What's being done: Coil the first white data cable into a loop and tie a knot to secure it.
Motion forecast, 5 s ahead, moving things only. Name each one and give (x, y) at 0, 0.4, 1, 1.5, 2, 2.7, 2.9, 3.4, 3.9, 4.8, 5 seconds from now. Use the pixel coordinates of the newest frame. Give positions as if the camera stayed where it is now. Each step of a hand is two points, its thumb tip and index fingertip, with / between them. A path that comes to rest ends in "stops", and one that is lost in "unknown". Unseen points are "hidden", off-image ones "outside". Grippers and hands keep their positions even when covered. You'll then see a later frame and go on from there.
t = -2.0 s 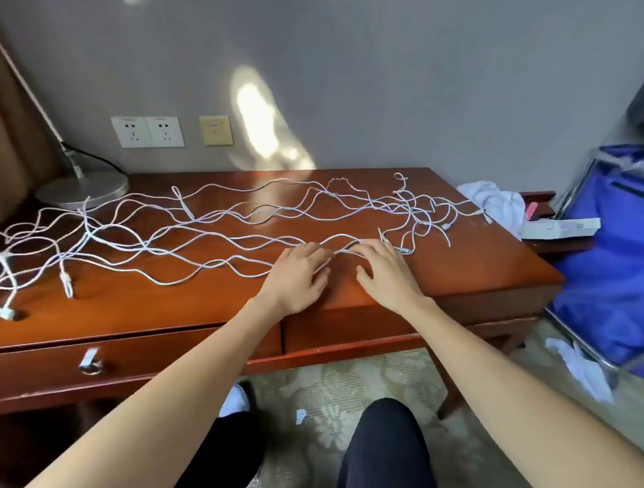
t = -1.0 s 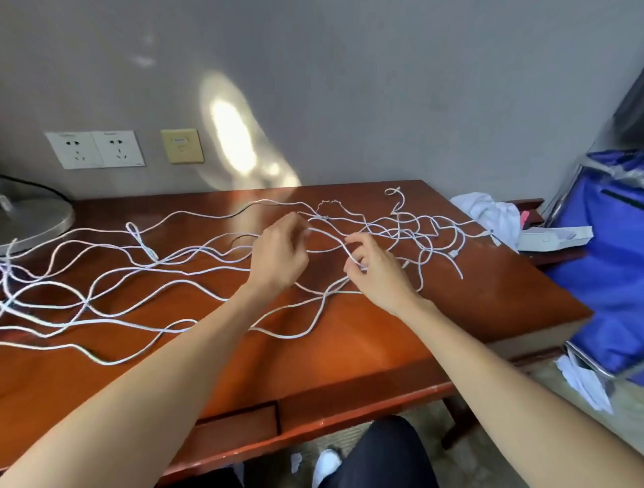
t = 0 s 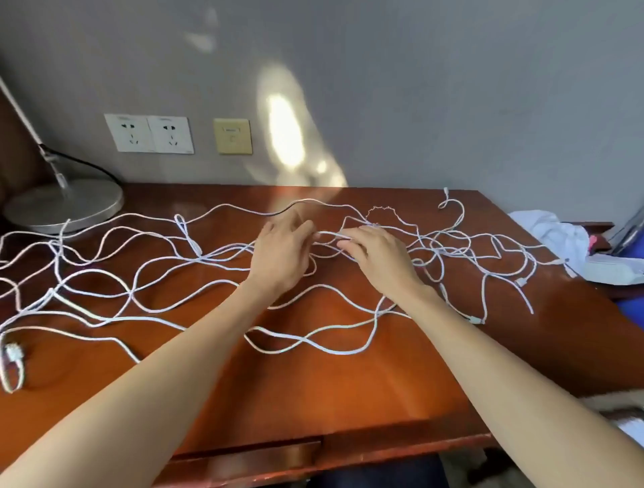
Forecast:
white data cable: (330, 233) (308, 223) (306, 224) (311, 233) (301, 222) (307, 236) (302, 235) (302, 233) (306, 235) (302, 213) (299, 223)
left hand: (311, 234)/(306, 236) (274, 232)/(273, 216) (270, 217)/(271, 229) (300, 235)/(306, 206) (277, 223)/(277, 229) (287, 233)/(289, 230) (275, 226)/(276, 231) (275, 234)/(279, 219) (289, 236)/(293, 237) (274, 223)/(268, 204) (292, 228)/(294, 237)
right hand: (343, 242)/(342, 235) (344, 236)/(335, 227) (335, 244)/(335, 244) (318, 238)/(315, 235) (324, 235)/(320, 229) (321, 239)/(316, 231) (323, 241)/(318, 234) (323, 239)/(319, 238) (316, 239)/(313, 236) (327, 234)/(318, 230) (323, 233)/(314, 228)

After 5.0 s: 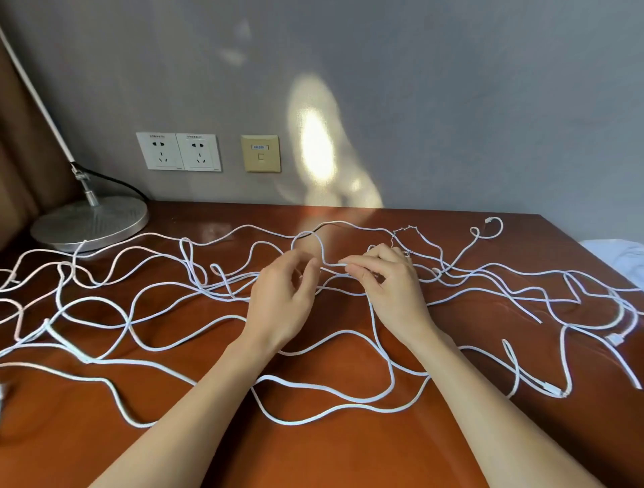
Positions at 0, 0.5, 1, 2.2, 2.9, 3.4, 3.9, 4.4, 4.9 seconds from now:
white data cable: (323, 252) (325, 269) (316, 244) (329, 260) (315, 244) (303, 266) (299, 267) (287, 306) (305, 288)
left hand: (314, 258)/(317, 267) (319, 255)/(326, 276) (305, 256)/(310, 262) (315, 258)/(295, 285) (266, 238)/(294, 228) (243, 238)/(269, 216) (239, 232)/(269, 211) (227, 228)/(245, 204) (292, 248)/(305, 258)
right hand: (352, 264)/(341, 257) (333, 278)/(329, 266) (355, 261)/(342, 254) (360, 257)/(352, 247) (353, 269)/(347, 266) (340, 285)/(331, 278) (336, 284)/(329, 291) (318, 316)/(313, 326) (326, 287)/(327, 278)

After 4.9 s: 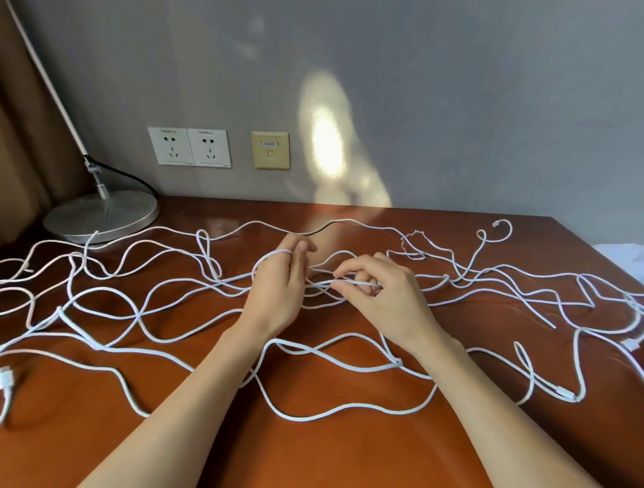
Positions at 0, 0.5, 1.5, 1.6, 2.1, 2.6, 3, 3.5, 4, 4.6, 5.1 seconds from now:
white data cable: (314, 284) (326, 272) (304, 249) (302, 250) (286, 285) (270, 251) (277, 255) (280, 256) (285, 259) (279, 263) (263, 259)
left hand: (301, 243)/(315, 253) (326, 268)/(308, 289) (282, 238)/(288, 273) (273, 230)/(284, 258) (257, 230)/(279, 229) (274, 230)/(293, 227) (305, 246)/(310, 263) (316, 260)/(298, 280) (301, 239)/(296, 300) (288, 241)/(296, 275) (244, 226)/(262, 207)
right hand: (335, 283)/(336, 274) (358, 265)/(357, 253) (366, 266)/(356, 270) (363, 266)/(356, 261) (333, 301)/(319, 293) (347, 275)/(347, 251) (361, 257)/(375, 245) (369, 254)/(368, 246) (359, 267)/(359, 264) (375, 253)/(373, 234) (343, 289)/(328, 287)

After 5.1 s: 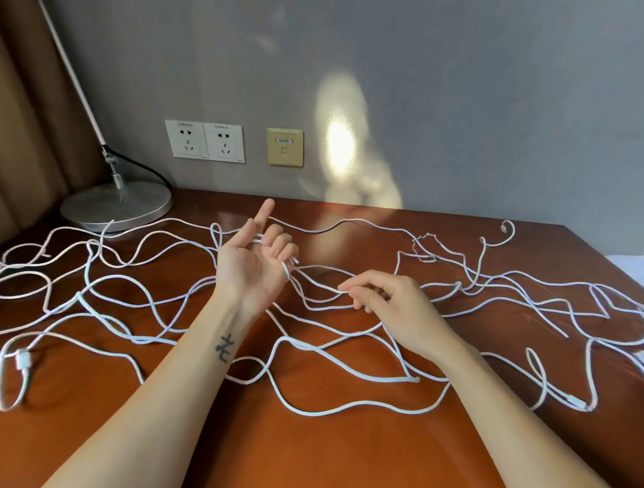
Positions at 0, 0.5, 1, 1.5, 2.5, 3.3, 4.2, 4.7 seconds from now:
white data cable: (277, 255) (273, 241) (288, 252) (293, 256) (309, 277) (272, 252) (298, 259) (297, 266)
left hand: (260, 221)/(278, 202) (295, 225)/(313, 215) (318, 248)/(329, 243) (333, 262)/(318, 282) (320, 260)/(322, 303) (254, 234)/(291, 216) (326, 252)/(330, 242) (335, 280)/(318, 286)
right hand: (356, 287)/(340, 285) (369, 266)/(360, 252) (367, 270)/(361, 265) (378, 258)/(371, 242) (386, 258)/(373, 249) (357, 284)/(347, 276) (374, 265)/(382, 257) (379, 267)/(376, 264)

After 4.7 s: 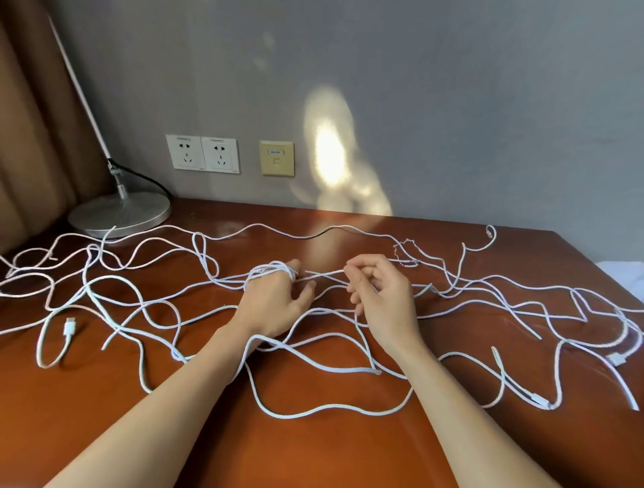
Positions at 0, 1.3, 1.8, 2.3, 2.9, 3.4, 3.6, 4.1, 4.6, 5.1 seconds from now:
white data cable: (275, 268) (280, 282) (247, 267) (247, 266) (254, 255) (264, 259) (267, 257) (254, 259) (272, 266) (276, 271)
left hand: (312, 281)/(297, 288) (288, 259)/(275, 310) (251, 252)/(251, 271) (243, 242)/(254, 228) (275, 247)/(288, 247) (309, 272)/(296, 268) (304, 267)/(292, 271) (298, 260)/(271, 288) (296, 265)/(291, 306) (281, 247)/(293, 288)
right hand: (351, 269)/(348, 266) (329, 258)/(329, 263) (315, 294)/(306, 286) (305, 290)/(298, 285) (330, 264)/(323, 251) (336, 261)/(339, 246) (338, 263)/(342, 254) (331, 265)/(315, 273) (345, 259)/(345, 239) (341, 270)/(337, 274)

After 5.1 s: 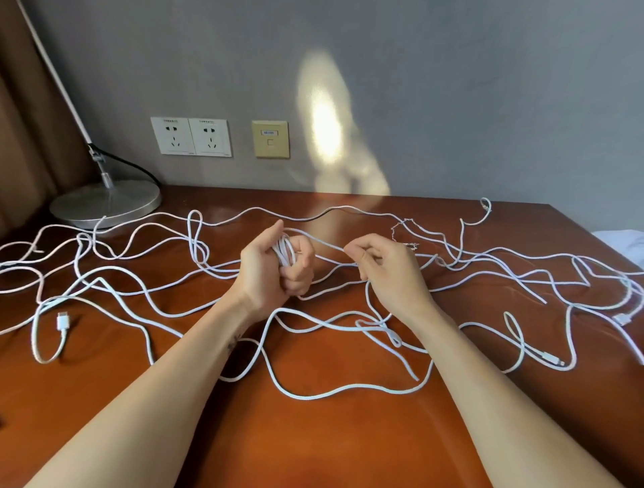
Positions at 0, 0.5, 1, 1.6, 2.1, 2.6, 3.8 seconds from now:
white data cable: (285, 251) (257, 239) (264, 234) (283, 241) (297, 250) (313, 269) (314, 272)
left hand: (289, 225)/(305, 266) (241, 218)/(266, 214) (280, 226)/(288, 223) (304, 234)/(313, 235) (294, 213)/(325, 257) (309, 222)/(323, 304) (313, 216)/(338, 299)
right hand: (351, 246)/(347, 251) (337, 266)/(326, 261) (337, 264)/(328, 251) (343, 248)/(340, 248) (331, 254)/(342, 242) (325, 259)/(315, 236) (329, 259)/(323, 258)

